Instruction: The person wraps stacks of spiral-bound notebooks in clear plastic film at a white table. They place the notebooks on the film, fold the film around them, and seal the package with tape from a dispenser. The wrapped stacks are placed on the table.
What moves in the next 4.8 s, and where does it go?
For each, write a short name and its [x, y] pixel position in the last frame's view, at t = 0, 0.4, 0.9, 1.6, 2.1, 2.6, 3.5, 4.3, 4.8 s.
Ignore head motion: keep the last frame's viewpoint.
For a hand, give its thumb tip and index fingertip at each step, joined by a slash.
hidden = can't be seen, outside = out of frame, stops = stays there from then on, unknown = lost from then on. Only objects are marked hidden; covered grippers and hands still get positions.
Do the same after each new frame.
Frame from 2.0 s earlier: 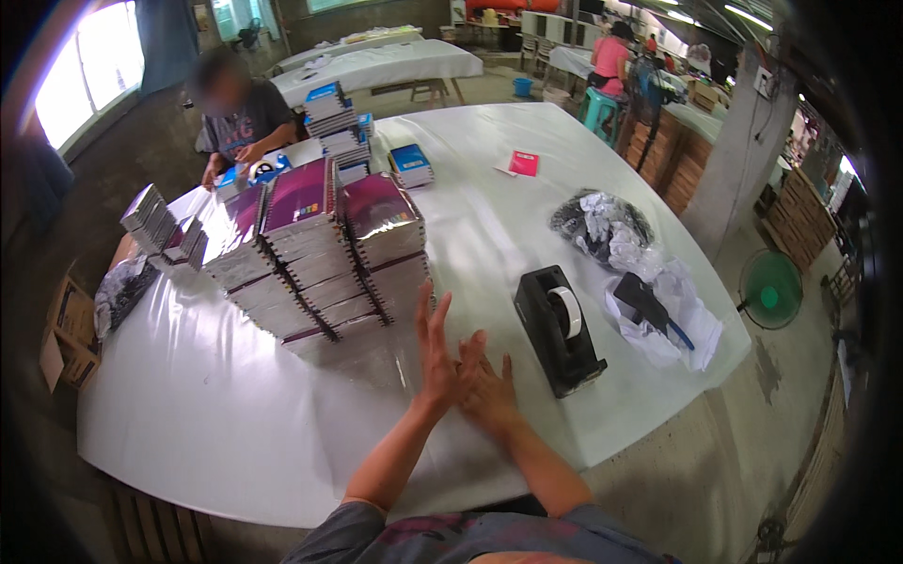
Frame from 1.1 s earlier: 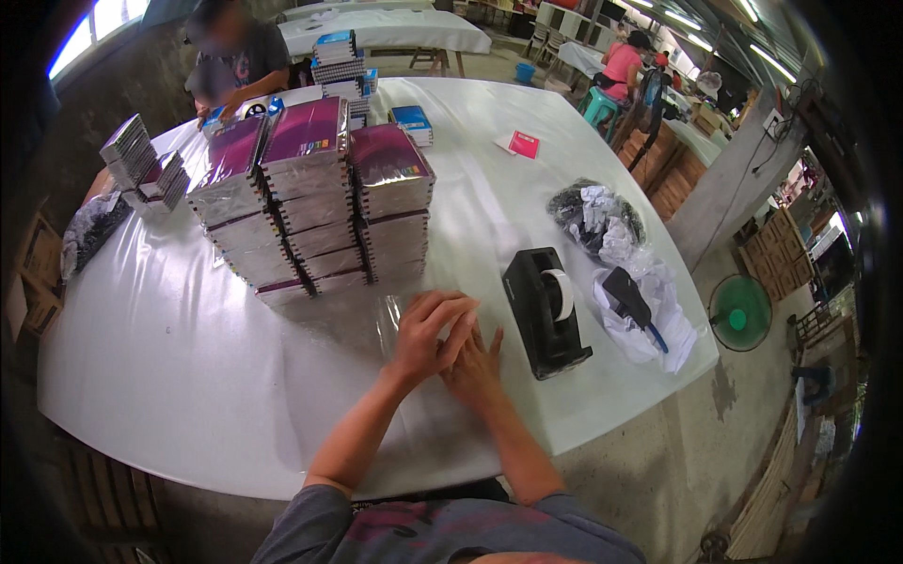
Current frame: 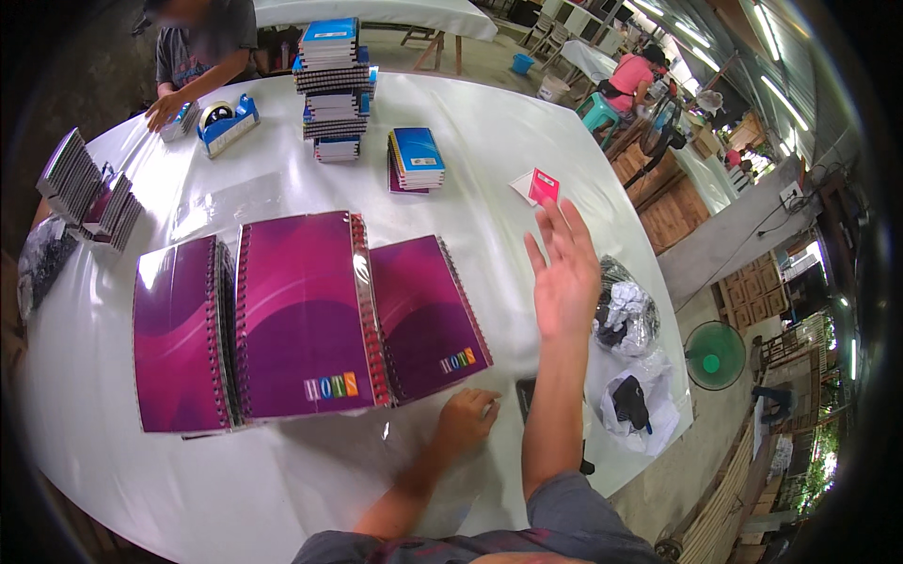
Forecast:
stack of small spiral notebooks with blue cover: [416, 158] [416, 158] [412, 158] [401, 162] [396, 161] [411, 168] [658, 258] outside [417, 553]
left hand: [497, 407]/[496, 396] [493, 410]/[491, 399] [495, 402]/[490, 390] [489, 397]/[483, 386] [480, 400]/[472, 388] [480, 399]/[475, 389] [513, 492]/[520, 493] [443, 554]/[357, 498] [437, 528]/[380, 481]
right hand: [556, 236]/[557, 203] [490, 175]/[493, 176] [424, 154]/[442, 166] [399, 166]/[409, 167] [381, 167]/[396, 168] [399, 176]/[409, 177] [612, 230]/[624, 206] [417, 530]/[435, 475] [412, 518]/[427, 459]

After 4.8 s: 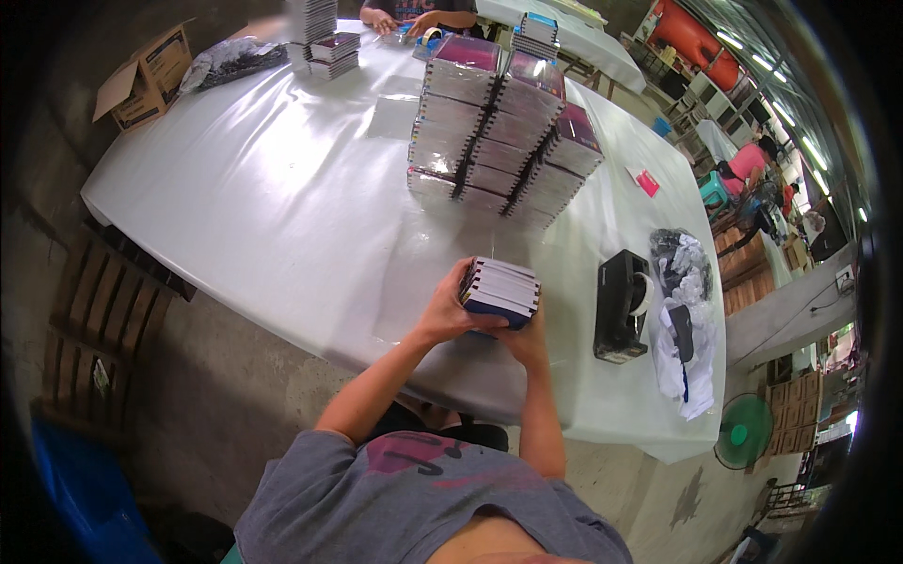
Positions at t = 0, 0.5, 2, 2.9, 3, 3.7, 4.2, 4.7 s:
stack of small spiral notebooks with blue cover: [501, 292] [496, 291] [479, 295] [494, 283] [499, 271] [491, 278] [490, 278] [484, 276]
left hand: [507, 325]/[484, 258] [504, 329]/[482, 251] [484, 333]/[468, 273] [485, 312]/[473, 269] [499, 285]/[481, 279] [429, 292]/[407, 261] [421, 281]/[417, 240] [394, 268]/[386, 249]
right hand: [480, 327]/[521, 274] [474, 328]/[509, 276] [461, 330]/[501, 276] [480, 312]/[500, 272] [496, 293]/[504, 273] [490, 287]/[491, 285] [489, 286]/[489, 284] [482, 286]/[479, 284]

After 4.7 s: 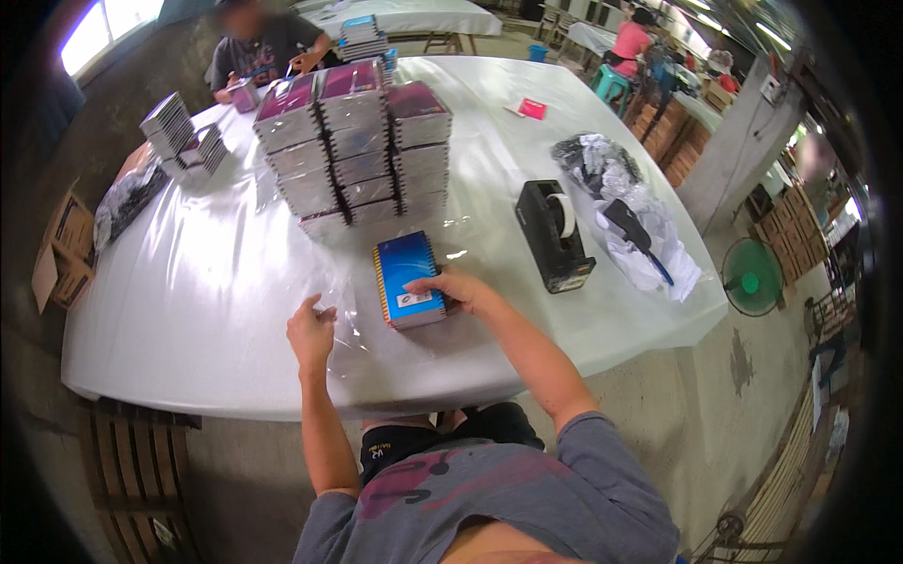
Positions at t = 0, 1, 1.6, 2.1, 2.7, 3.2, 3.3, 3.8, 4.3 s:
stack of small spiral notebooks with blue cover: [409, 278] [406, 279] [407, 280] [408, 280] [408, 280] [417, 275] [420, 275] [455, 257] [396, 282]
clear plastic film sheet: [388, 296] [396, 293] [400, 296] [400, 299] [400, 300] [403, 302] [404, 302] [368, 325] [344, 331]
left hand: [332, 311]/[319, 299] [330, 298]/[309, 282] [336, 304]/[329, 295] [338, 323]/[326, 290] [330, 331]/[322, 286] [350, 331]/[335, 288] stops
right hand: [409, 288]/[412, 286] [406, 289]/[409, 283] [406, 290]/[411, 287] [407, 291]/[412, 287] [406, 291]/[409, 288] [416, 287]/[415, 281] [419, 285]/[417, 279] [456, 265]/[452, 260] [398, 289]/[402, 288]

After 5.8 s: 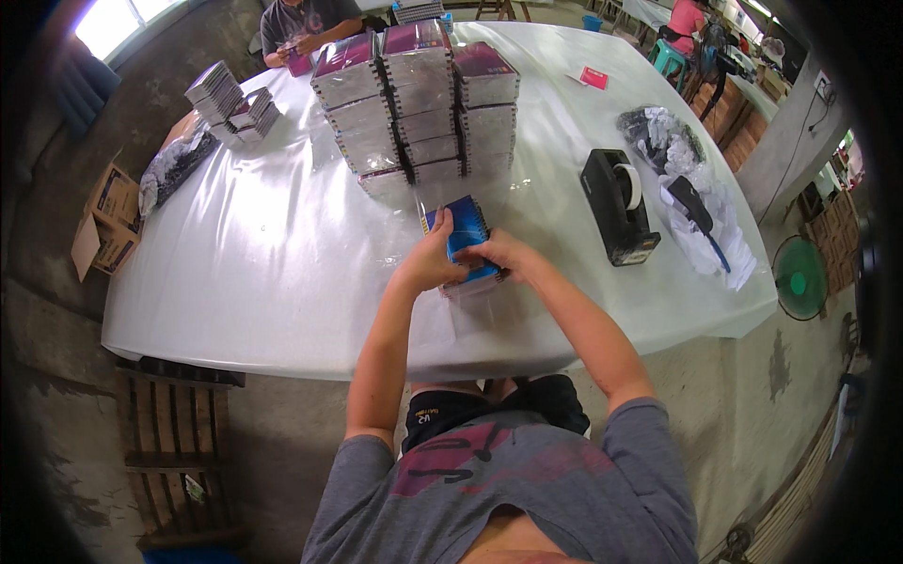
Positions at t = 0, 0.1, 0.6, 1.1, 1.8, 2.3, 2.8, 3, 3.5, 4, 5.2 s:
stack of small spiral notebooks with blue cover: [463, 243] [465, 239] [465, 243] [464, 245] [469, 249] [474, 245] [475, 243] [472, 245] [474, 243] [476, 241] [487, 233]
clear plastic film sheet: [473, 261] [476, 259] [478, 258] [478, 261] [493, 265] [509, 249] [509, 248] [503, 249] stops
left hand: [458, 273]/[442, 208] [466, 273]/[449, 207] [487, 286]/[437, 192] [460, 264]/[463, 226] [461, 266]/[465, 231] [472, 265]/[474, 230] [469, 265]/[472, 230] [467, 266]/[471, 230] [469, 265]/[473, 227] [473, 264]/[477, 225] [495, 244]/[519, 205]
right hand: [459, 255]/[460, 252] [459, 256]/[462, 252] [457, 237]/[496, 211] [462, 247]/[493, 209] [516, 267]/[541, 236] [555, 240]/[562, 220] [554, 240]/[559, 238] [543, 238]/[546, 237] [544, 229]/[544, 222] [553, 236]/[554, 234] [534, 215]/[525, 212]

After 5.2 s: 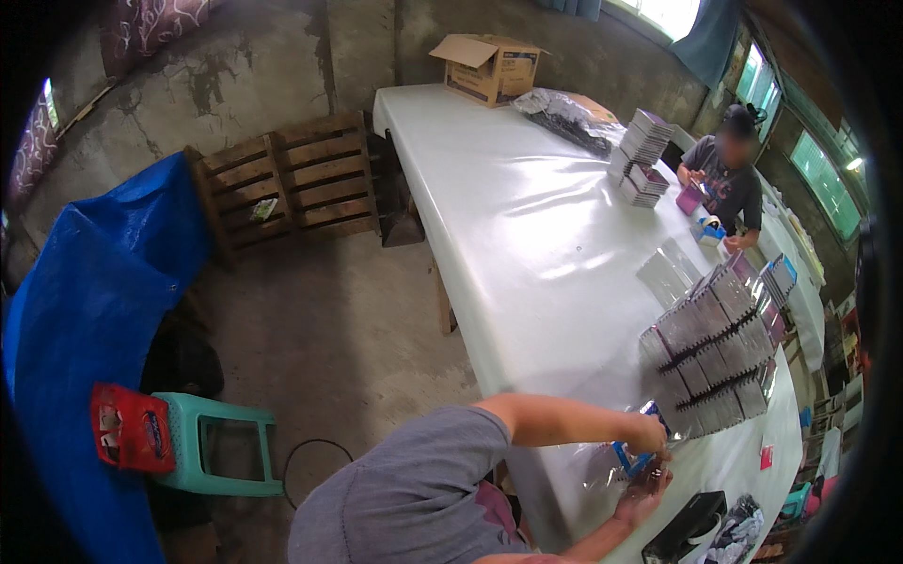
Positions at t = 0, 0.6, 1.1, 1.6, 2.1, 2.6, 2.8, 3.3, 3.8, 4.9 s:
stack of small spiral notebooks with blue cover: [638, 448] [637, 446] [634, 435] hidden hidden hidden hidden hidden hidden [629, 483]
clear plastic film sheet: [628, 465] [625, 463] [614, 451] hidden hidden hidden hidden hidden hidden hidden
open cardboard box: [491, 68] [491, 68] [491, 68] [491, 68] [491, 68] [499, 72] [499, 68] [474, 69] [524, 111] [553, 133]
left hand: [632, 458]/[667, 462] [621, 454]/[655, 444] [627, 449]/[643, 442] [632, 276]/[648, 262] [521, 89]/[509, 62] [511, 70]/[504, 51] [508, 68]/[506, 57] [452, 72]/[455, 62] [522, 121]/[527, 120] [643, 154]/[670, 124]
right hand: [665, 477]/[664, 469] [675, 490]/[694, 488] [633, 445]/[670, 419] [603, 457]/[641, 442] [606, 321]/[640, 307] [608, 298]/[639, 281] [606, 302]/[638, 284] [604, 319]/[638, 296] [605, 341]/[641, 310] [594, 491]/[641, 468]

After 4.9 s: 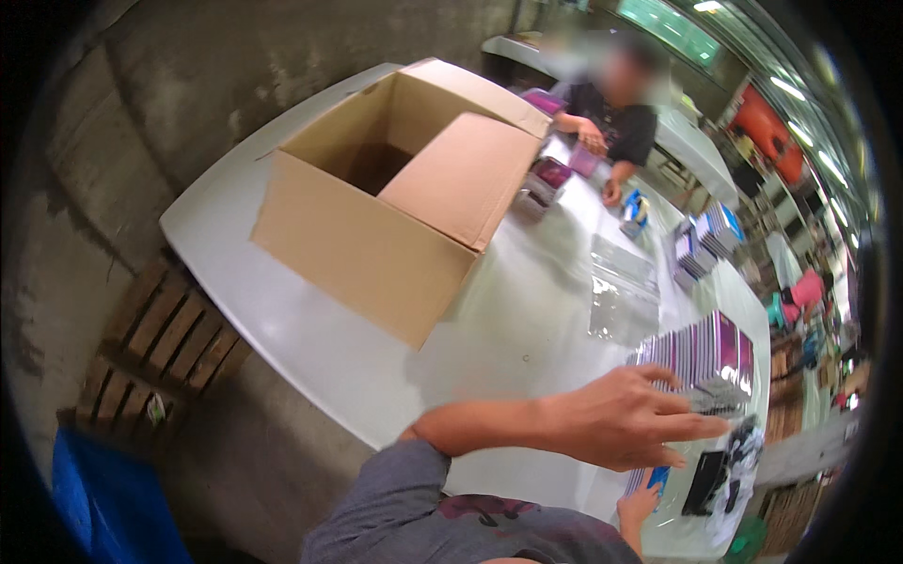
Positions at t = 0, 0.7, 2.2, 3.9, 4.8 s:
stack of small spiral notebooks with blue cover: [649, 484] [648, 475] [644, 470] [630, 455] [627, 465]
clear plastic film sheet: hidden [643, 480] [633, 479] [628, 463] [627, 470]
open cardboard box: [402, 190] [402, 190] [402, 190] [839, 373] [793, 445]
left hand: [680, 462]/[729, 423] [626, 496]/[635, 489] [619, 393]/[630, 358] unknown
right hand: [627, 501]/[653, 469] [643, 504]/[666, 464] [655, 477]/[655, 467] [601, 491]/[613, 476] [604, 502]/[619, 489]

